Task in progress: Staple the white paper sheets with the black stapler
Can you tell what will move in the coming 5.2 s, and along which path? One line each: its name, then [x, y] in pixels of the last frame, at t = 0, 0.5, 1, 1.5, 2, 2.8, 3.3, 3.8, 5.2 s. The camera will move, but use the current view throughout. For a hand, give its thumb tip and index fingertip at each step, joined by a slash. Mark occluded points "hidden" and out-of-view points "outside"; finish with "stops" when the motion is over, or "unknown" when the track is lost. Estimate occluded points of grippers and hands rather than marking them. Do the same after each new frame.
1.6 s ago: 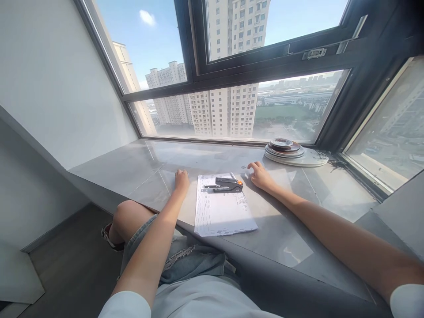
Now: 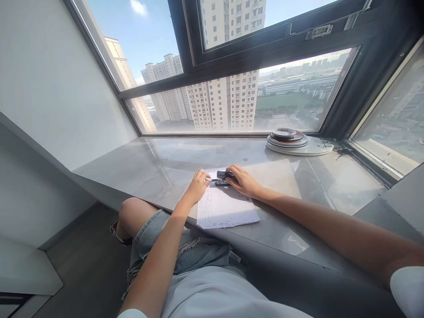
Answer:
left hand: [209, 180]/[211, 180] [209, 180]/[211, 180] [208, 181]/[211, 179] [207, 182]/[210, 179] [204, 183]/[207, 178] [208, 182]/[212, 181] [207, 183]/[206, 177] [211, 184]/[209, 178] [216, 184]/[220, 179]

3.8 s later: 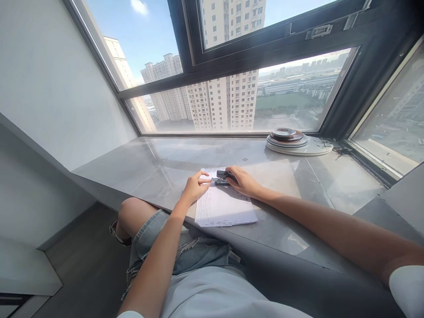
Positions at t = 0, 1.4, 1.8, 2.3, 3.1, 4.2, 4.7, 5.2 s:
black stapler: [227, 178] [229, 177] [232, 178] [232, 178] [236, 175] [262, 183] [258, 185] [258, 187]
white paper sheets: [224, 200] [224, 200] [224, 200] [224, 200] [224, 200] [225, 193] [231, 191] [231, 191]
left hand: [210, 184]/[209, 178] [216, 184]/[219, 179] [217, 184]/[221, 179] [216, 184]/[220, 179] [216, 183]/[217, 176] [236, 206]/[253, 198] [241, 204]/[256, 198] [245, 208]/[257, 201]
right hand: [228, 178]/[225, 174] [231, 171]/[230, 169] [252, 163]/[246, 156] [210, 163]/[205, 161] [232, 177]/[229, 173] [255, 180]/[256, 182] [254, 179]/[257, 186] [252, 179]/[258, 187]

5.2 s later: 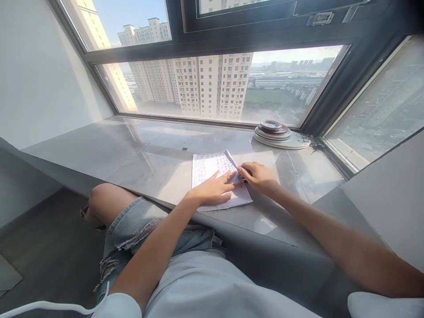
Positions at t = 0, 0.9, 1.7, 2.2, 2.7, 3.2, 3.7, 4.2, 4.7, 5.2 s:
black stapler: [243, 176] [242, 174] [242, 175] [242, 175] [243, 175] [244, 173] [248, 171] [249, 170] stops
left hand: [229, 195]/[241, 190] [232, 196]/[233, 196] [233, 196]/[238, 192] [233, 196]/[238, 191] [232, 196]/[234, 193] [231, 196]/[238, 188] [229, 193]/[237, 181] [229, 194]/[238, 179] [228, 191]/[233, 180] [222, 191]/[228, 180]
right hand: [239, 168]/[243, 176] [239, 169]/[243, 175] [237, 171]/[241, 174] [237, 172]/[240, 173] [235, 174]/[239, 174] [238, 173]/[240, 170] [244, 170]/[247, 169] [246, 168]/[250, 169] [247, 170]/[248, 167] [251, 173]/[253, 170]

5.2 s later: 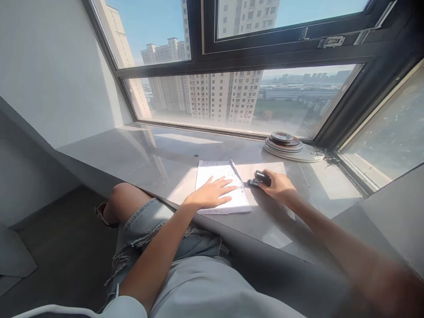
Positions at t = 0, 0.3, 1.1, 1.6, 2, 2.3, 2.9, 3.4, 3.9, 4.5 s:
black stapler: [261, 180] [262, 175] [219, 180] [220, 181] [220, 182] [220, 182] [221, 179] [214, 177] [213, 178] [222, 173]
left hand: [231, 198]/[238, 188] [219, 189]/[222, 184] [215, 190]/[210, 179] [214, 191]/[212, 177] [193, 169]/[198, 169] [190, 169]/[196, 169] [187, 169]/[190, 166] [193, 173]/[202, 172] [193, 174]/[203, 173] [200, 177]/[203, 173]
right hand: [260, 182]/[263, 180] [261, 178]/[262, 175] [218, 184]/[215, 178] [237, 183]/[220, 175] [238, 183]/[221, 175] [237, 183]/[221, 176] [224, 186]/[218, 177] [228, 184]/[214, 177] [227, 185]/[213, 181] [226, 179]/[222, 172]

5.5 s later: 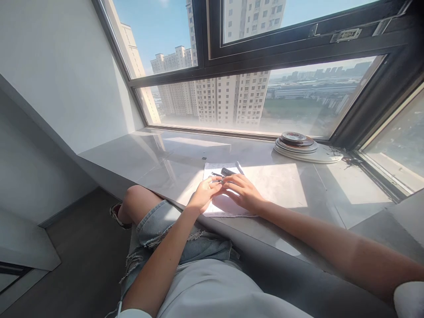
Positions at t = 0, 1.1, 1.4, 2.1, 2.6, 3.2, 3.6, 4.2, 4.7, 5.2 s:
left hand: [223, 185]/[223, 179] [223, 184]/[221, 182] [217, 180]/[217, 180] [201, 161]/[205, 157] [200, 164]/[203, 163] [197, 163]/[197, 167] [203, 163]/[202, 170] [214, 173]/[215, 172] [219, 175]/[221, 175] [218, 175]/[220, 175]
right hand: [224, 191]/[221, 189] [250, 169]/[249, 164] [249, 170]/[248, 167] [249, 169]/[249, 168] [250, 170]/[249, 168] [250, 170]/[249, 168] [250, 170]/[249, 170] [230, 183]/[231, 178] stops

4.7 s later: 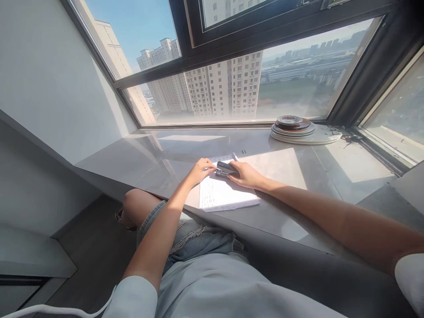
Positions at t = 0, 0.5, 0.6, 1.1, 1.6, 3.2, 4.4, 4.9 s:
black stapler: [227, 170] [227, 170] [227, 169] [226, 169] [227, 170] [255, 177] [255, 177] [229, 169]
white paper sheets: [227, 186] [227, 186] [227, 186] [227, 186] [227, 186] [227, 186] [212, 184] [228, 182]
left hand: [215, 169]/[218, 169] [214, 170]/[216, 169] [214, 170]/[217, 169] [214, 173]/[216, 167] [217, 179]/[215, 164] [192, 176]/[193, 169] [189, 178]/[192, 172] [206, 182]/[207, 174]

